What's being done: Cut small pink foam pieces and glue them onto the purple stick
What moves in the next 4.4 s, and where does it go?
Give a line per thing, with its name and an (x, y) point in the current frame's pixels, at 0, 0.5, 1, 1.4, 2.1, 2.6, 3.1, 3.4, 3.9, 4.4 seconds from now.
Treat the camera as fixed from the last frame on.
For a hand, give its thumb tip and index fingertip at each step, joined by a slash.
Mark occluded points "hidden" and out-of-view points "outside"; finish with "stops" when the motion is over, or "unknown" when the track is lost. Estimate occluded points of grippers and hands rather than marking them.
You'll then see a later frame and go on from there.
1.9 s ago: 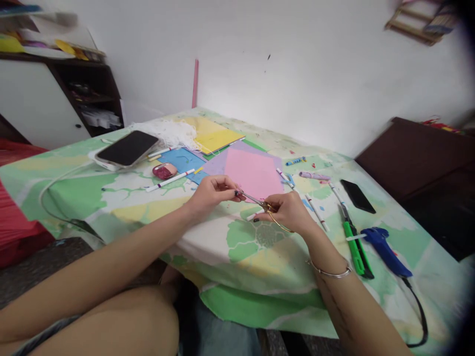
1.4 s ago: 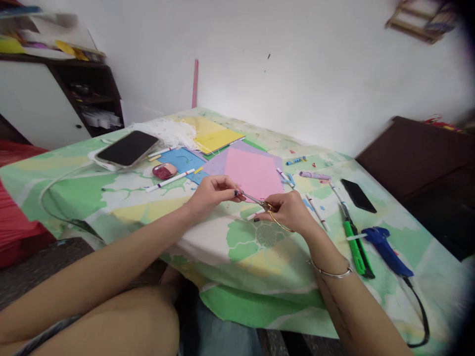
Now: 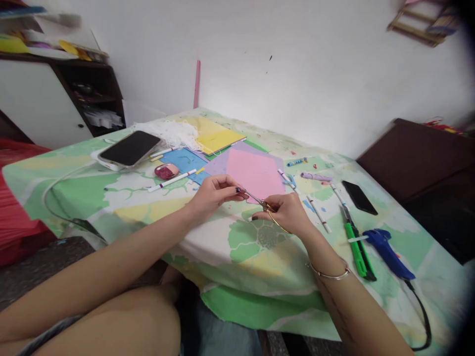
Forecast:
small pink foam piece: (243, 193) (243, 193) (243, 193) (243, 193) (243, 193) (243, 195) (242, 196) (245, 199) (246, 205) (249, 201)
left hand: (243, 189)/(243, 189) (244, 188)/(241, 189) (244, 188)/(242, 188) (243, 188)/(242, 189) (243, 189)/(242, 190) (244, 193)/(241, 193) (243, 194)/(242, 194) (246, 197)/(246, 198) (246, 205)/(247, 204) (251, 202)/(249, 199)
right hand: (252, 214)/(274, 216) (250, 214)/(270, 217) (250, 213)/(272, 216) (250, 214)/(273, 215) (249, 216)/(272, 216) (250, 217)/(274, 216) (251, 216)/(275, 217) (253, 201)/(258, 208) (247, 208)/(247, 205) (249, 200)/(250, 204)

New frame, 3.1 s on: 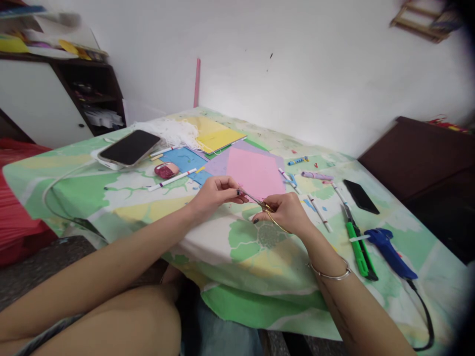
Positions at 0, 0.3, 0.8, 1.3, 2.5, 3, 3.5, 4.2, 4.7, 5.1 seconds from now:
gold-handled scissors: (265, 207) (267, 198) (257, 201) (262, 197) (266, 206) (265, 206) (265, 206) (293, 190) (294, 194) (296, 198)
small pink foam piece: (243, 195) (246, 198) (247, 204) (249, 200) (246, 199) (246, 200) (246, 199) (240, 189) stops
left hand: (244, 193)/(243, 193) (246, 196)/(246, 197) (246, 204)/(247, 203) (251, 201)/(250, 198) (244, 200)/(248, 200) (244, 201)/(248, 199) (245, 199)/(247, 198) (240, 188)/(239, 187) (243, 190)/(243, 191) (243, 189)/(242, 190)
right hand: (251, 215)/(276, 216) (253, 200)/(259, 207) (247, 207)/(247, 204) (249, 199)/(251, 203) (257, 209)/(265, 208) (256, 210)/(265, 208) (254, 211)/(267, 212) (294, 197)/(295, 197) (272, 187)/(268, 183) (243, 193)/(245, 193)

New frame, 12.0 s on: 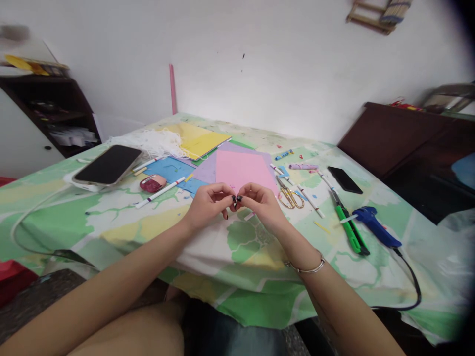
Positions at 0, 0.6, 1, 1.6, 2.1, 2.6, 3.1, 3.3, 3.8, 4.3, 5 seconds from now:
small pink foam piece: (236, 199) (228, 194) (225, 187) (233, 196) (257, 223) (261, 226) (261, 231) (263, 230) (263, 234) (264, 233) (261, 231)
small pink foam piece: (233, 186) (233, 186) (230, 184) (253, 212) (267, 228) (272, 232) (267, 233) (269, 235) (267, 234) (268, 233) (270, 231)
left hand: (238, 199)/(236, 200) (228, 191)/(226, 192) (227, 188)/(224, 190) (234, 196)/(233, 197) (258, 224)/(260, 227) (257, 227)/(261, 229) (257, 233)/(260, 235) (257, 234)/(263, 235) (258, 239)/(262, 241) (256, 240)/(262, 244) (254, 237)/(258, 243)
right hand: (239, 200)/(241, 198) (254, 183)/(251, 181) (234, 188)/(231, 184) (254, 214)/(251, 210) (273, 225)/(271, 219) (280, 234)/(275, 226) (270, 235)/(269, 233) (272, 236)/(271, 236) (270, 235)/(268, 235) (299, 233)/(290, 225) (280, 224)/(276, 224)

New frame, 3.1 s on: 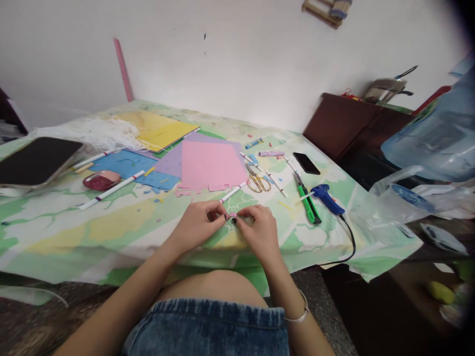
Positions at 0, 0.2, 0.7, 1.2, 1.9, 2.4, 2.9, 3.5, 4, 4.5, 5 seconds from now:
right hand: (238, 219)/(238, 216) (240, 219)/(239, 220) (238, 218)/(237, 219) (264, 213)/(256, 207) (245, 206)/(243, 207) (240, 215)/(239, 214) (235, 221)/(231, 222) (232, 217)/(231, 216) (236, 213)/(237, 218) (236, 215)/(236, 218) (251, 212)/(244, 211)

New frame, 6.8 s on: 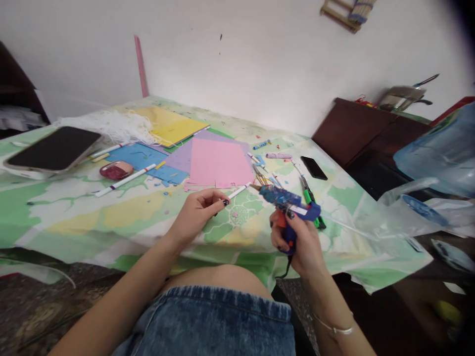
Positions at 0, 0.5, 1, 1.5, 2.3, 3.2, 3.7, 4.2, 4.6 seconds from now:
blue hot glue gun: (288, 207) (268, 219) (265, 220) (265, 220) (267, 220) (267, 220) (316, 207) (331, 205) (337, 211)
right hand: (286, 211)/(277, 220) (271, 224)/(263, 230) (268, 226)/(263, 235) (268, 226)/(263, 234) (267, 227)/(262, 234) (268, 226)/(262, 235) (306, 213)/(298, 218) (341, 215)/(338, 208) (251, 217)/(247, 213)

